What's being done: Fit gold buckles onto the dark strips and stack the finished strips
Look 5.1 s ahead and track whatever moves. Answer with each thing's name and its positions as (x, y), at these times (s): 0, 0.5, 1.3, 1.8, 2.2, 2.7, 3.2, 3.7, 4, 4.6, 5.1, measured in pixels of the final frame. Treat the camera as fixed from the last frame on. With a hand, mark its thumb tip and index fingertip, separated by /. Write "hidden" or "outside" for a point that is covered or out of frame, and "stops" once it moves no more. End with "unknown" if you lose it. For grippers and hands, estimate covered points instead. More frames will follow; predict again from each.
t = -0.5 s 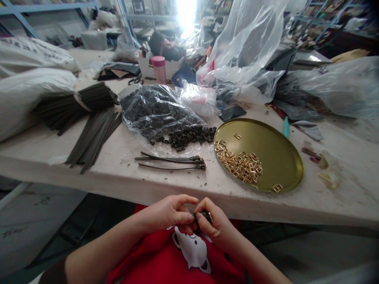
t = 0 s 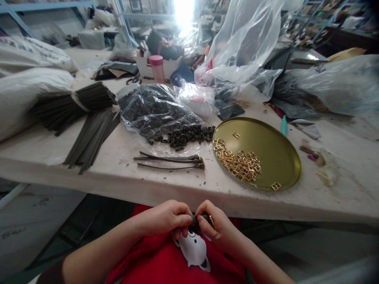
dark strip with gold buckle: (196, 221) (194, 220) (170, 165) (168, 166) stops
dark strip: hidden hidden hidden (80, 139) (168, 193) (156, 211) (162, 208) (172, 201) (173, 200) (168, 198) (159, 211)
left hand: (194, 220)/(191, 228) (194, 210)/(188, 223) (108, 140)/(109, 141) (85, 134)/(83, 137) (159, 200)/(161, 210) (174, 194)/(176, 190) (181, 188)/(183, 182) (188, 191)/(189, 184) (185, 194)/(188, 187) (175, 192)/(184, 184) (181, 186)/(185, 191)
right hand: (198, 216)/(199, 219) (193, 210)/(189, 211) (186, 166)/(184, 154) unknown

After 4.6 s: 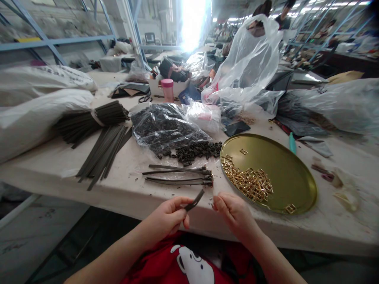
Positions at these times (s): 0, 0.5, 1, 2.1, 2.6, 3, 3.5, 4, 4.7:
dark strip: (181, 219) (173, 233) (169, 203) (182, 193) (182, 202) (188, 206) (194, 192) (195, 191) (204, 210)
small dark keeper loop: hidden hidden (204, 152) (209, 179) (208, 190) (198, 200) (196, 189) (197, 187) (206, 209)
left hand: (189, 213)/(196, 204) (195, 207)/(199, 212) (182, 185)/(184, 185) (194, 182)/(199, 194) (194, 201)/(192, 210) (200, 207)/(196, 218) (197, 188)/(195, 180) (197, 189)/(196, 178) (206, 213)/(207, 193)
right hand: (211, 199)/(212, 212) (203, 192)/(200, 195) (203, 155)/(202, 152) (213, 178)/(207, 174) (208, 195)/(205, 187) (201, 201)/(199, 198) (198, 188)/(198, 188) (203, 183)/(202, 186) (209, 207)/(203, 208)

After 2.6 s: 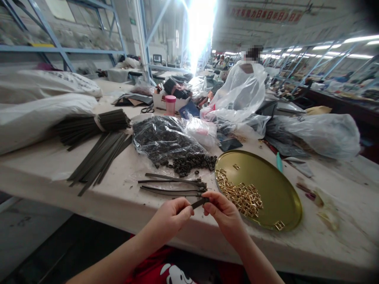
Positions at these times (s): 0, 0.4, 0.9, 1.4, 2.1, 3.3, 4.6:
dark strip: (181, 210) (185, 215) (191, 202) (192, 202) (200, 220) (190, 216) (185, 212)
small dark keeper loop: (205, 200) (196, 209) (194, 199) (194, 197) (202, 219) hidden hidden
left hand: (192, 209)/(189, 219) (197, 216)/(193, 227) (195, 197)/(192, 190) (195, 199)/(193, 189) (202, 223)/(204, 204) (197, 210)/(202, 213) (192, 213)/(194, 219)
right hand: (205, 205)/(203, 197) (199, 210)/(197, 207) (196, 197)/(195, 198) (200, 194)/(198, 196) (206, 217)/(200, 218) (231, 194)/(231, 197) (208, 208)/(205, 200)

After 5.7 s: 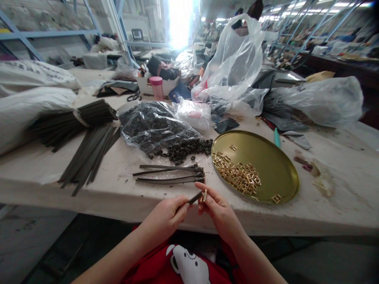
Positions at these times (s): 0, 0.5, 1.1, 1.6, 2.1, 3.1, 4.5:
dark strip: (178, 211) (155, 212) (165, 211) (164, 213) (166, 215) (163, 214) (160, 212)
gold buckle: (204, 196) (202, 203) (200, 198) (201, 197) (203, 204) (203, 199) (194, 198)
left hand: (190, 206)/(191, 216) (187, 207)/(191, 210) (192, 205)/(196, 210) (192, 206)/(195, 214) (193, 210)/(200, 211) (191, 207)/(194, 210) (192, 206)/(192, 208)
right hand: (203, 194)/(196, 184) (202, 204)/(192, 197) (199, 199)/(191, 193) (199, 198)/(194, 191) (205, 196)/(192, 199) (203, 195)/(195, 189) (201, 189)/(191, 193)

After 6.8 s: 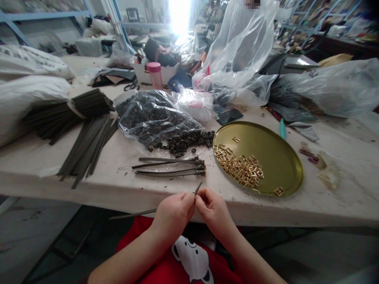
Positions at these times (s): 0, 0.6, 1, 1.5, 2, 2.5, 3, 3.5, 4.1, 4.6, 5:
dark strip: (156, 210) (169, 210) (161, 212) (177, 209) (177, 205) (178, 208) (178, 206) (179, 205) (176, 205) (176, 206) (166, 215)
gold buckle: (195, 196) (192, 195) (192, 196) (194, 202) (193, 199) (189, 202) (192, 204) (191, 200) (190, 198) stops
left hand: (192, 202)/(190, 208) (192, 195)/(190, 202) (190, 199)/(190, 198) (194, 201)/(194, 206) (196, 200)/(192, 204) (192, 199)/(186, 206) (191, 204)/(189, 206) (191, 201)/(188, 204) (189, 198)/(188, 204) (189, 198)/(190, 200) (188, 201)/(188, 192)
right hand: (196, 197)/(196, 203) (194, 198)/(190, 189) (194, 200)/(190, 197) (198, 197)/(198, 196) (198, 200)/(197, 202) (199, 197)/(192, 195) (197, 202)/(197, 206) (193, 197)/(195, 194) (195, 199)/(192, 197) (196, 201)/(190, 195) (196, 200)/(194, 192)

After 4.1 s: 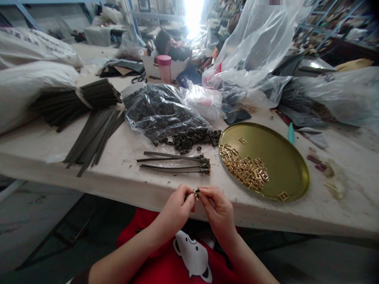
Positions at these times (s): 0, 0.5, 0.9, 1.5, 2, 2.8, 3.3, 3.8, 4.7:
dark strip: (182, 200) (182, 201) (171, 209) (185, 207) (183, 192) (178, 182) (182, 193) (180, 191) (186, 193)
small dark keeper loop: hidden hidden hidden hidden hidden hidden hidden (187, 184) (193, 188)
gold buckle: (196, 194) (195, 191) (197, 193) (200, 200) (198, 185) (189, 177) (192, 186) (192, 179) (196, 185)
left hand: (195, 194)/(194, 200) (195, 195)/(196, 196) (194, 197)/(194, 189) (196, 206)/(209, 196) (192, 193)/(197, 191) (187, 179)/(191, 176) (190, 188)/(195, 182) (190, 189)/(191, 177) (193, 191)/(194, 173)
right hand: (201, 196)/(198, 194) (202, 198)/(196, 191) (202, 197)/(200, 189) (204, 193)/(204, 182) (206, 165)/(204, 163) (194, 179)/(194, 183) (195, 187)/(194, 185) (201, 181)/(193, 181) (199, 191)/(193, 179)

